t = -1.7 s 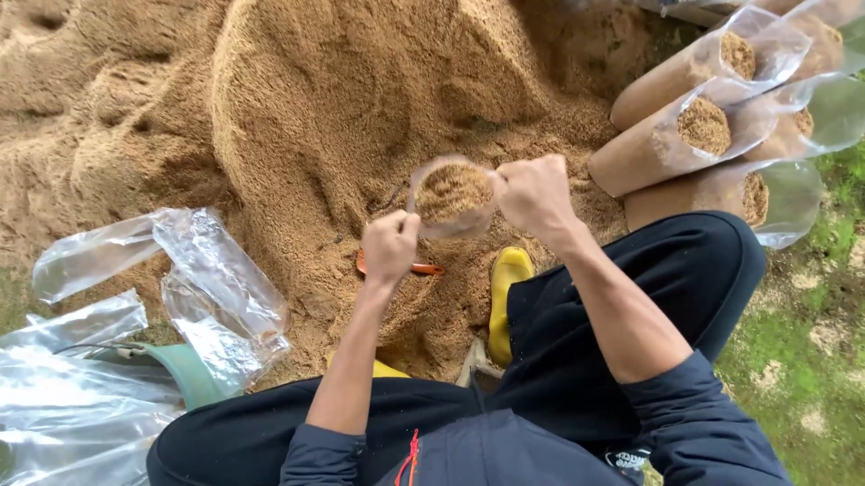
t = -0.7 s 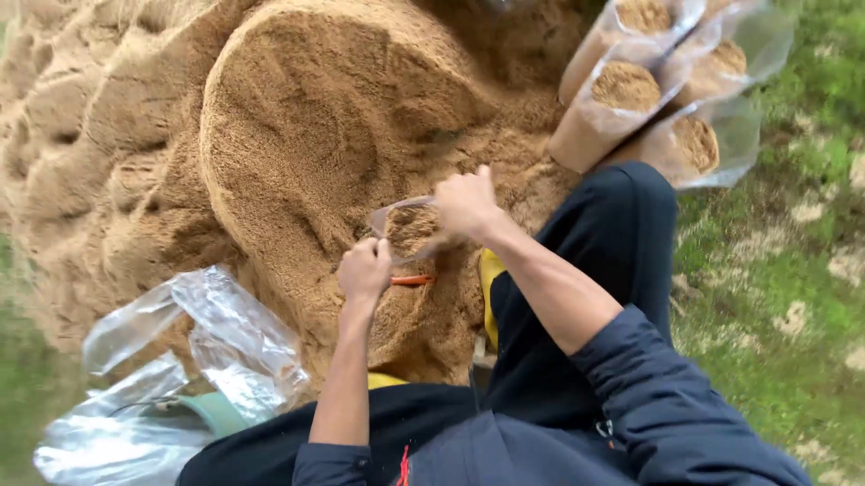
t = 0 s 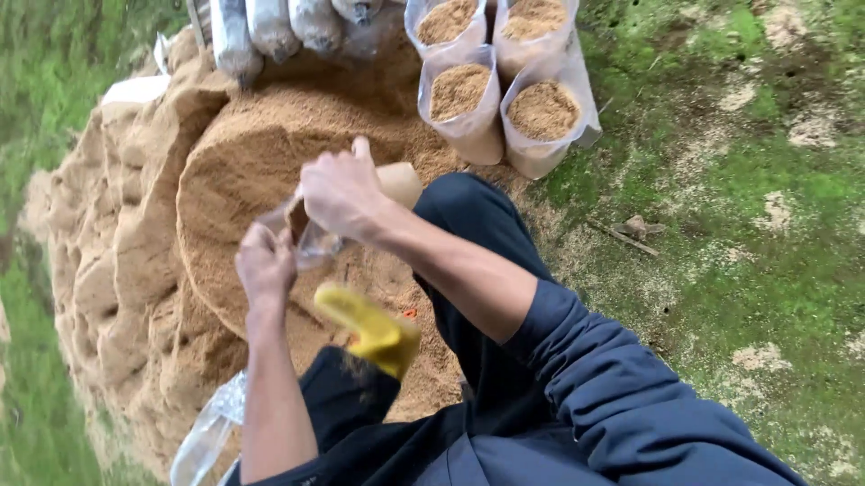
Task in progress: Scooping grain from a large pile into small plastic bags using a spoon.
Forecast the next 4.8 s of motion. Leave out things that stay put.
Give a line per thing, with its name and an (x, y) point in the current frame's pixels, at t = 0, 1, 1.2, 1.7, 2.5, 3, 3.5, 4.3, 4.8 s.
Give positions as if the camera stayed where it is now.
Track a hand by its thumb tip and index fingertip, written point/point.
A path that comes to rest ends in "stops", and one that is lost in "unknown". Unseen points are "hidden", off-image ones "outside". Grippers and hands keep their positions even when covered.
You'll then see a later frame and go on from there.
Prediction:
clear plastic bag packed with grain: (354, 205) (459, 31) (467, 31) (480, 51) (442, 18) (267, 87) stops
left hand: (285, 234)/(278, 255) (430, 19)/(430, 22) (443, 24)/(446, 32) (455, 57)/(459, 64) (459, 40)/(447, 39) (360, 167)/(351, 152) (270, 228)/(260, 214) (109, 453)/(106, 439) outside
right hand: (318, 189)/(319, 204) (510, 11)/(518, 36) (524, 8)/(530, 28) (530, 47)/(555, 59) (474, 2)/(480, 8) (330, 128)/(345, 126) (211, 234)/(198, 227) (148, 433)/(148, 409) (38, 434)/(47, 433)

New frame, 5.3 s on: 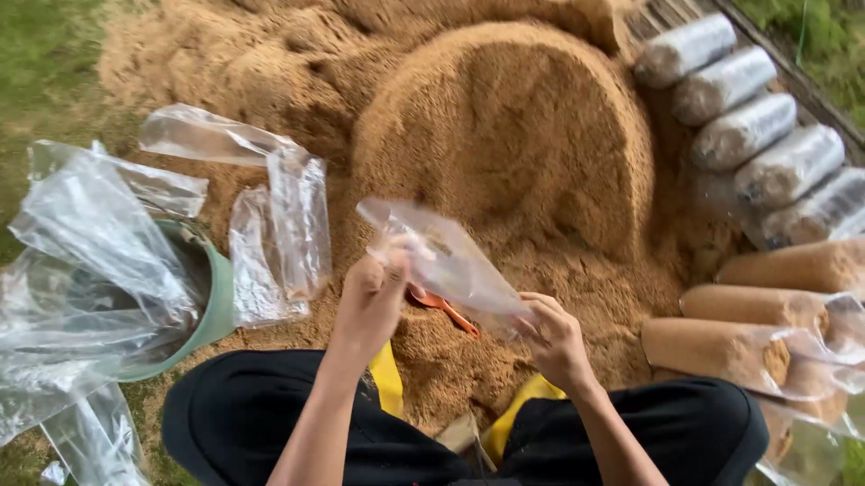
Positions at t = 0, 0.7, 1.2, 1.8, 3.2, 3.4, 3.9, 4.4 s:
clear plastic bag: (443, 263) (548, 283) (522, 278) (495, 244) (472, 243) (464, 241) (463, 259) (471, 245)
orange plastic spoon: (438, 304) (438, 304) (438, 304) hidden (492, 302) (507, 286) (536, 253) (547, 261)
left hand: (404, 255)/(421, 259) (507, 309)/(497, 314) (504, 296)/(490, 252) (466, 219)/(454, 230) (450, 202)/(448, 210) (438, 202)/(438, 208) (452, 220)/(453, 227) (441, 209)/(446, 216)
right hand: (512, 321)/(512, 312) (600, 310)/(569, 284) (532, 308)/(540, 311) (506, 298)/(508, 301) (506, 321)/(503, 317) (531, 306)/(528, 303) (602, 296)/(590, 286) (576, 300)/(572, 296)

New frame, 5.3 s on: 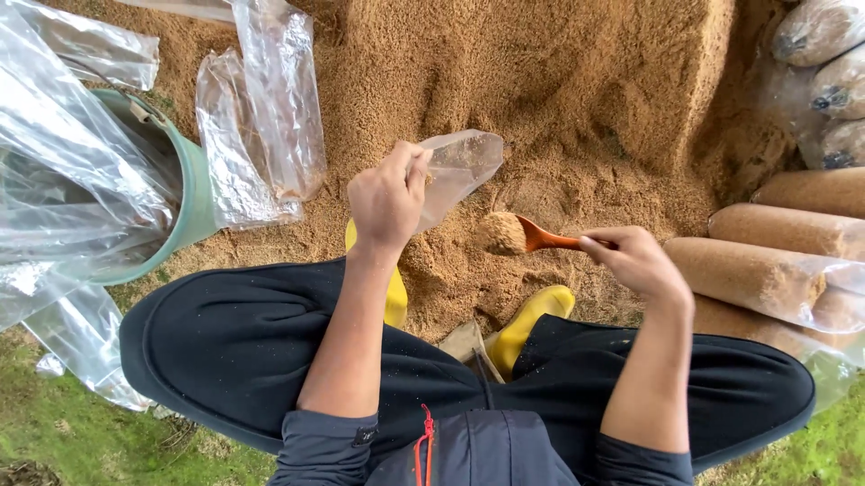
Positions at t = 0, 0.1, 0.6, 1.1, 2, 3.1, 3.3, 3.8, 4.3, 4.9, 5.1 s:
clear plastic bag: (454, 173) (462, 182) (465, 196) (450, 186) (454, 212) (450, 188) (448, 190) (469, 228) (433, 167) stops
orange plastic spoon: (532, 236) (544, 233) (507, 170) (472, 248) (535, 200) (471, 238) (499, 227) (513, 213) (513, 192) (473, 234) (505, 224)
left hand: (425, 149)/(427, 161) (437, 155)/(432, 165) (431, 151)/(435, 163) (401, 141)/(408, 157) (433, 155)/(438, 167) (400, 142)/(409, 155) (400, 143)/(409, 155) (442, 168)/(448, 176) (395, 151)/(405, 156) (385, 139)/(392, 140) (393, 139)/(397, 141)
right hand: (584, 247)/(573, 241) (602, 244)/(590, 236) (568, 196)/(557, 205) (488, 262)/(484, 258) (589, 205)/(588, 211) (493, 244)/(494, 243) (526, 229)/(533, 231) (572, 234)/(570, 231) (537, 222)/(533, 221) (501, 238)/(501, 237) (546, 228)/(546, 229)

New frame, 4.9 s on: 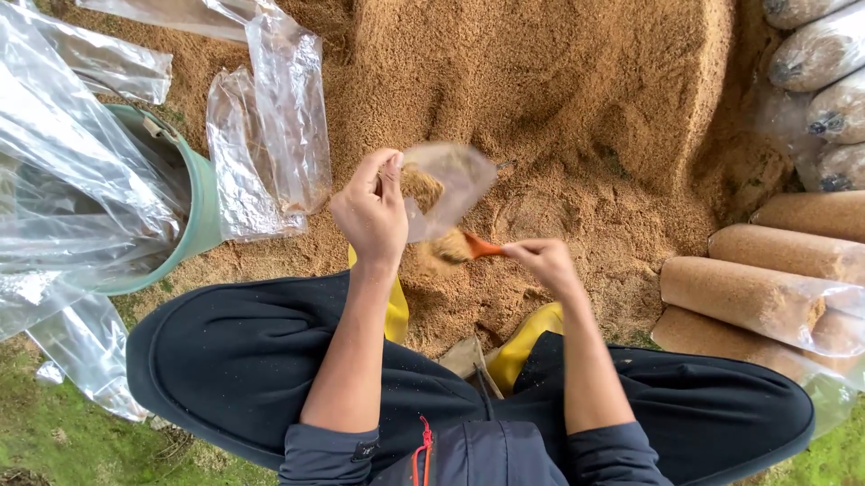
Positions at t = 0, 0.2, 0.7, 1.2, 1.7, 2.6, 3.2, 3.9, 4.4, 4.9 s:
clear plastic bag: (443, 189) (445, 183) (473, 215) (465, 194) (457, 188) (472, 197) (476, 192) (451, 184) (464, 209) (462, 188)
orange plastic spoon: (477, 246) (509, 237) (505, 193) (491, 263) (494, 255) (582, 183) (494, 260) (505, 227) (535, 193) (520, 202)
left hand: (395, 152)/(403, 153) (403, 152)/(407, 154) (444, 170)/(447, 173) (423, 158)/(427, 157) (417, 155)/(420, 156) (437, 166)/(438, 163) (441, 171)/(442, 175) (403, 153)/(411, 167) (429, 167)/(437, 182) (414, 156)/(424, 171)
right hand: (505, 250)/(505, 249) (549, 241)/(549, 243) (569, 217)/(568, 214) (523, 276)/(522, 273) (530, 254)/(529, 254) (641, 226)/(637, 212) (528, 260)/(527, 258) (547, 240)/(542, 233) (589, 218)/(583, 215) (549, 233)/(543, 235)

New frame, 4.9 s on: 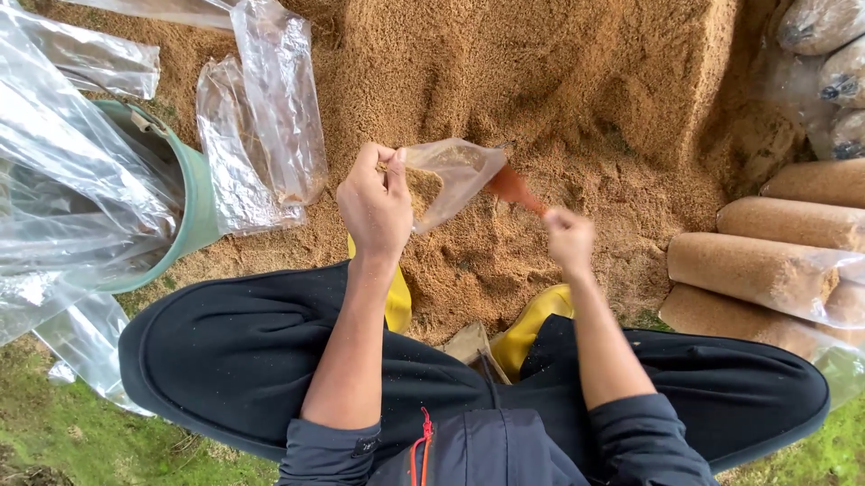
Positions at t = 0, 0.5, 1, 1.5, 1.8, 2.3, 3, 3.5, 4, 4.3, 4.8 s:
clear plastic bag: (446, 180) (440, 178) (444, 183) (443, 176) (439, 169) (429, 172) (440, 177) (432, 170) (433, 177) (440, 191) (440, 172)
orange plastic spoon: (514, 189) (482, 221) (564, 144) (537, 135) (452, 234) (508, 174) (545, 115) (455, 219) (539, 136) (486, 167) (451, 239)
left hand: (394, 149)/(405, 164) (381, 139)/(394, 158) (396, 146)/(404, 164) (390, 145)/(401, 161) (385, 139)/(398, 154) (370, 141)/(383, 154) (385, 142)/(397, 160) (373, 140)/(386, 156) (381, 145)/(392, 162) (395, 148)/(405, 165) (389, 143)/(399, 161)
right hand: (545, 220)/(539, 222) (507, 232)/(506, 228) (611, 172)/(602, 171) (566, 182)/(552, 186) (470, 255)/(467, 249) (540, 196)/(532, 196) (558, 178)/(550, 168) (479, 236)/(471, 230) (579, 173)/(568, 166) (552, 189)/(543, 186) (490, 260)/(474, 251)

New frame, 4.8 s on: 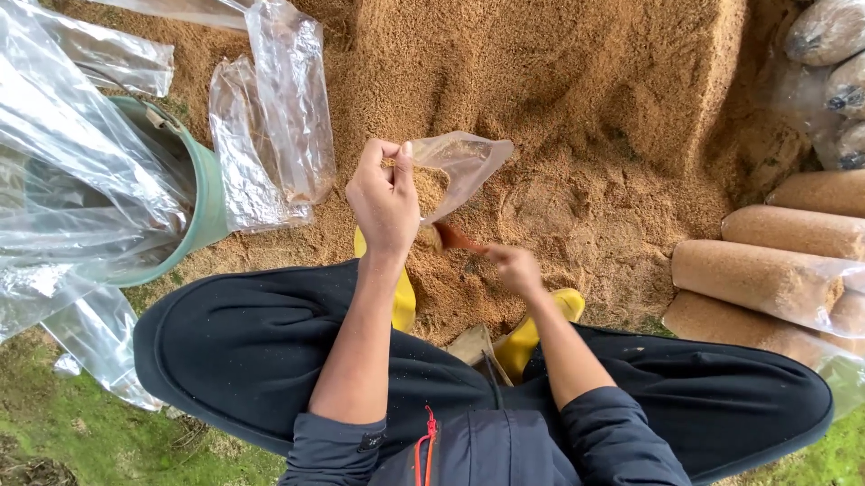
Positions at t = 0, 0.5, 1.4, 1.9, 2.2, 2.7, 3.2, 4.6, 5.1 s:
clear plastic bag: (453, 171) (439, 167) (458, 165) (448, 140) (448, 147) (471, 169) (460, 173) (473, 174) (445, 167)
orange plastic spoon: (458, 239) (497, 204) (582, 123) (458, 263) (477, 245) (549, 197) (564, 121) (568, 136) (552, 149)
left hand: (403, 141)/(412, 160) (385, 139)/(396, 151) (412, 147)/(417, 159) (406, 151)/(409, 159) (415, 167)/(428, 147) (440, 203)/(449, 148) (421, 198)/(428, 136) (441, 201)/(444, 138) (417, 190)/(406, 136)
right hand: (497, 261)/(481, 251) (536, 219)/(533, 217) (607, 182)/(595, 179) (483, 271)/(480, 269) (511, 249)/(509, 248) (597, 210)/(591, 205) (603, 171)/(600, 162) (615, 175)/(607, 170) (574, 199)/(561, 198)

